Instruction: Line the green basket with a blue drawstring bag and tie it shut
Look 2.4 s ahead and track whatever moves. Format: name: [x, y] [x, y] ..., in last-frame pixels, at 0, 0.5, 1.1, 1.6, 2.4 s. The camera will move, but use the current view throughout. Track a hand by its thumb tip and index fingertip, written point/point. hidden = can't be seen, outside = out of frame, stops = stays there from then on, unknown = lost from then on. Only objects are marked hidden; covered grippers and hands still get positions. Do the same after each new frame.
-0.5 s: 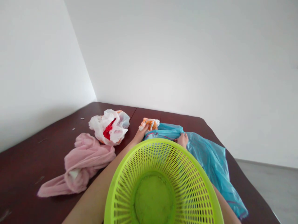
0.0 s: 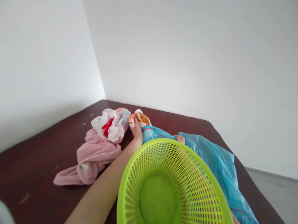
crumpled blue drawstring bag: [158, 134] [154, 133] [174, 136] [193, 129] [169, 121]
white and orange plastic bag: [141, 119] [128, 103] [139, 119] [141, 120] [143, 127]
left hand: [136, 117]/[140, 115] [126, 99]/[114, 91] [143, 123]/[144, 115] [148, 125]/[146, 113] [161, 110]/[162, 109]
right hand: [174, 138]/[172, 140] [176, 132]/[178, 141] [193, 132]/[193, 135] [210, 114]/[205, 116] [178, 128]/[182, 120]

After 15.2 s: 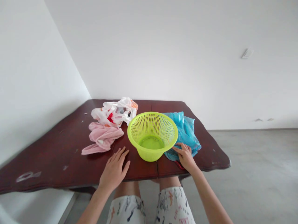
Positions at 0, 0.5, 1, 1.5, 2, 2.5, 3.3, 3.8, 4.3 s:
flat blue drawstring bag: [190, 131] [190, 131] [190, 131] [190, 131] [189, 133] [193, 127] [205, 123] [227, 111] [226, 116]
left hand: [128, 160]/[129, 151] [127, 160]/[129, 150] [126, 159]/[128, 152] [126, 159]/[128, 152] [126, 159]/[128, 152] [126, 159]/[128, 151] [126, 160]/[128, 152] [126, 160]/[128, 152] [118, 163]/[122, 160]
right hand: [180, 151]/[170, 147] [181, 153]/[172, 152] [183, 153]/[179, 155] [202, 148]/[200, 143] [194, 135]/[198, 137] [209, 112]/[210, 115] [214, 113]/[212, 114] [266, 86]/[259, 88] [260, 87]/[244, 95]

